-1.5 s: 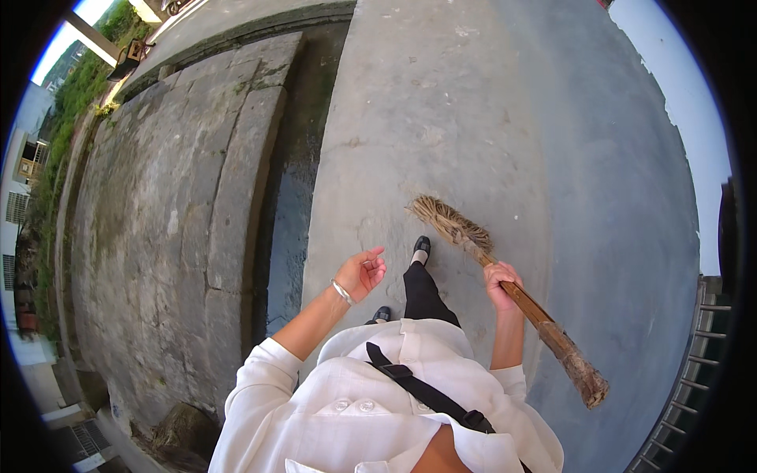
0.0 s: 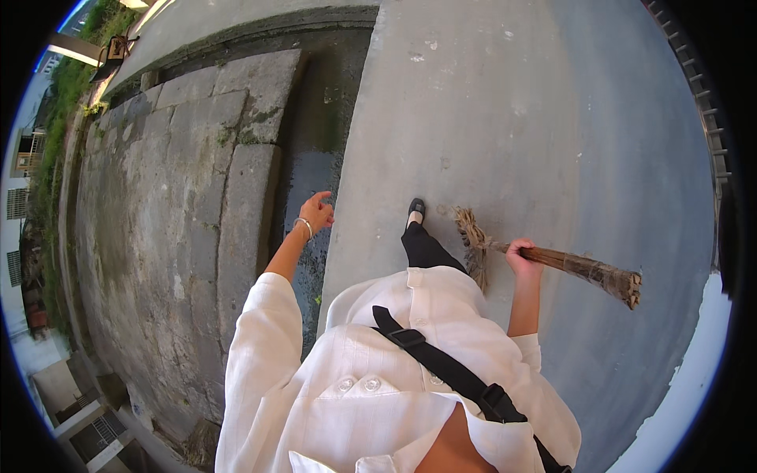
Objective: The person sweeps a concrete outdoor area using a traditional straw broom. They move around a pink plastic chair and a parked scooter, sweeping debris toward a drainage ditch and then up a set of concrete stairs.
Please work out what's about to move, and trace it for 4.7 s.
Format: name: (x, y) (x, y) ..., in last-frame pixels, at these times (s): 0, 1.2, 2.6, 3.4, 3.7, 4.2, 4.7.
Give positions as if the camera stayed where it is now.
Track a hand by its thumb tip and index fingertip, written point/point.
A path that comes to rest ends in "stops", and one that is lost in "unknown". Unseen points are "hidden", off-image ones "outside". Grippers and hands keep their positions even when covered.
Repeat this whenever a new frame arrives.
short straw broom with fan head: (520, 252) outside outside outside outside outside outside
left hand: (328, 212)/(328, 198) outside outside outside outside outside outside
right hand: (534, 243)/(534, 247) outside outside outside outside outside outside

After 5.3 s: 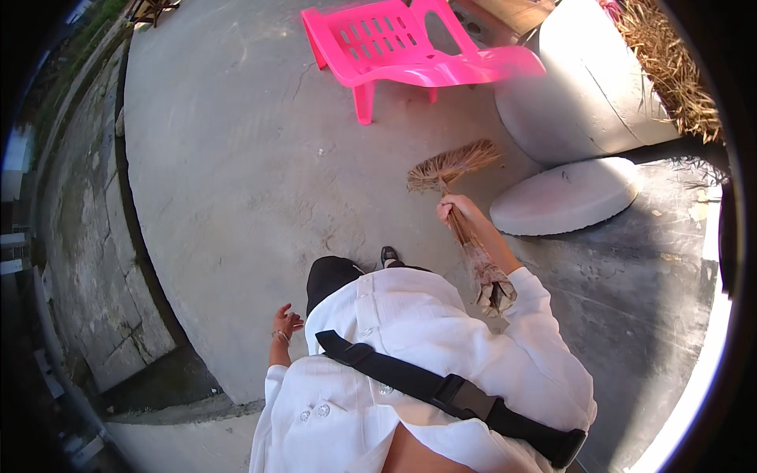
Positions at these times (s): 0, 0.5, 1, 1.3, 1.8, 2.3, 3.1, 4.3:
short straw broom with fan head: (455, 213) (266, 126) (210, 91) (192, 91) (202, 35) outside outside outside
left hand: (291, 315)/(288, 304) (253, 165)/(247, 139) (207, 95)/(206, 98) (199, 96)/(199, 99) (210, 39)/(210, 41) outside outside outside
right hand: (440, 201)/(444, 204) (258, 119)/(252, 132) (239, 51)/(232, 58) (260, 10)/(256, 13) outside outside outside outside

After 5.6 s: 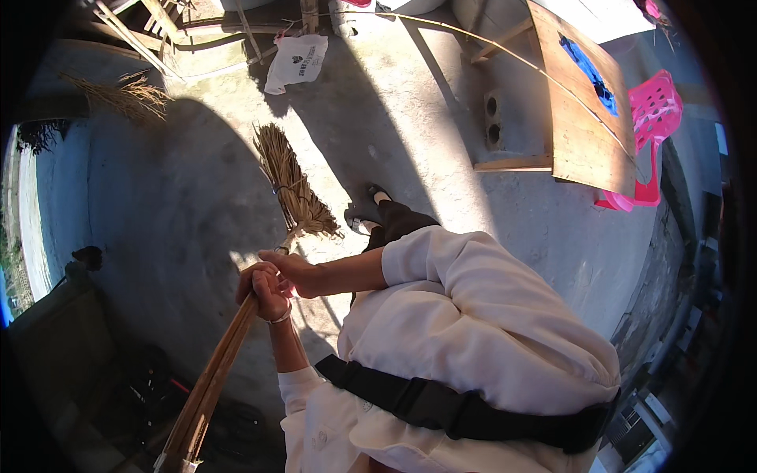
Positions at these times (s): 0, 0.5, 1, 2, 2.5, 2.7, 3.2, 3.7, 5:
short straw broom with fan head: (263, 281) (404, 192) (443, 209) (476, 192) (478, 185) (477, 191) (466, 201) (428, 221) (461, 70)
left hand: (257, 271)/(266, 270) (296, 260)/(344, 231) (422, 246)/(422, 235) (465, 240)/(461, 229) (458, 254)/(451, 234) (467, 240)/(461, 229) (447, 268)/(441, 251) (426, 311)/(419, 287) (462, 83)/(460, 84)
right hand: (263, 252)/(268, 268) (417, 170)/(418, 170) (428, 196)/(428, 198) (460, 183)/(462, 187) (454, 184)/(456, 189) (458, 188)/(460, 191) (446, 201)/(448, 205) (405, 224)/(409, 225) (450, 78)/(450, 77)

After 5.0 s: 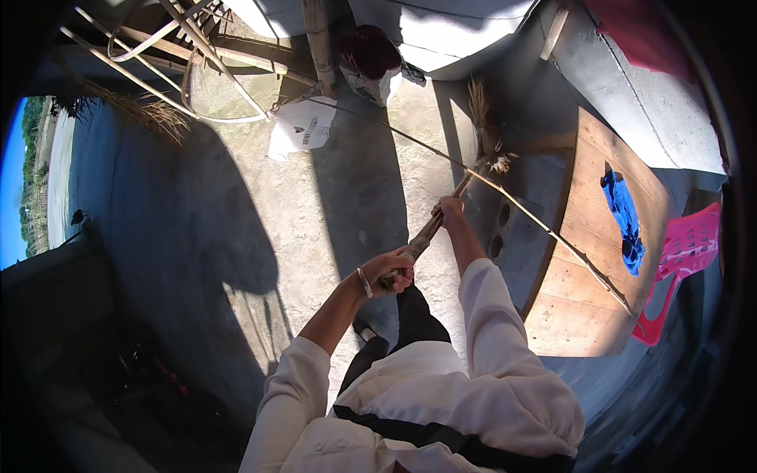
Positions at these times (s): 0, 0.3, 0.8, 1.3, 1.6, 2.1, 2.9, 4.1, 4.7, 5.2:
short straw broom with fan head: (442, 213) (412, 249) (417, 233) (368, 311) (384, 285) (314, 353) (329, 389) (216, 314) (203, 237) (160, 245)
left hand: (410, 266)/(416, 256) (377, 337)/(383, 326) (380, 316)/(387, 304) (345, 409)/(350, 385) (363, 365)/(368, 348) (334, 439)/(331, 420) (313, 455)/(317, 439) (219, 382)/(220, 366) (181, 302)/(188, 290) (105, 286)/(123, 271)
right hand: (440, 201)/(439, 203) (402, 256)/(403, 255) (408, 234)/(408, 238) (363, 312)/(367, 311) (384, 279)/(385, 278) (318, 355)/(318, 355) (340, 379)/(339, 379) (235, 312)/(234, 315) (228, 241)/(227, 244) (155, 244)/(156, 241)

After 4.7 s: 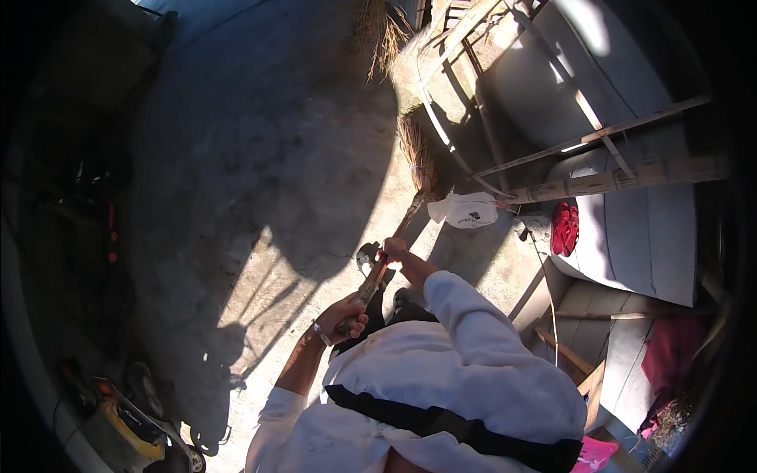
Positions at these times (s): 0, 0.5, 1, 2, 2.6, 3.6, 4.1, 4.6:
short straw broom with fan head: (393, 242) (347, 209) (472, 158) (468, 158) (418, 13) hidden hidden hidden
long bamboo twig broom: (378, 33) (378, 33) (378, 33) (378, 33) (378, 33) outside outside (179, 125)
left hand: (359, 311)/(364, 296) (313, 225)/(338, 220) (350, 257)/(364, 255) (287, 190)/(292, 187) (254, 123)/(253, 120) (228, 35)/(226, 37) (179, 35)/(173, 43) (69, 102)/(62, 174)
right hand: (376, 245)/(374, 249) (331, 185)/(340, 187) (476, 125)/(469, 128) (451, 118)/(441, 120) outside outside outside (169, 84)/(148, 95)

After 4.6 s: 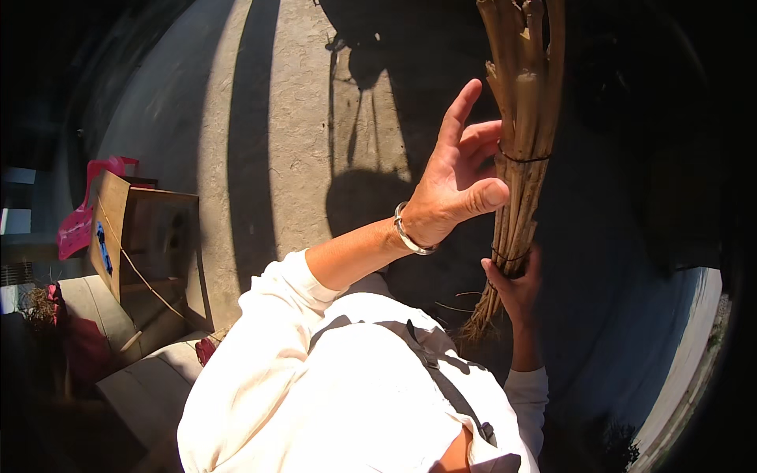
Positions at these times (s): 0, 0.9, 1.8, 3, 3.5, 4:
long bamboo twig broom: (518, 213) (391, 191) (209, 236) (335, 259) (243, 169) (238, 164)
left hand: (510, 195)/(475, 90) (242, 145)/(220, 130) (118, 362)/(101, 381) (154, 252)/(149, 237) (76, 279)/(76, 270) (84, 200)/(86, 195)
right hand: (492, 266)/(521, 237) (475, 264)/(460, 268) (219, 221)/(214, 209) (373, 253)/(370, 238) (239, 153)/(236, 143) (236, 154)/(234, 143)

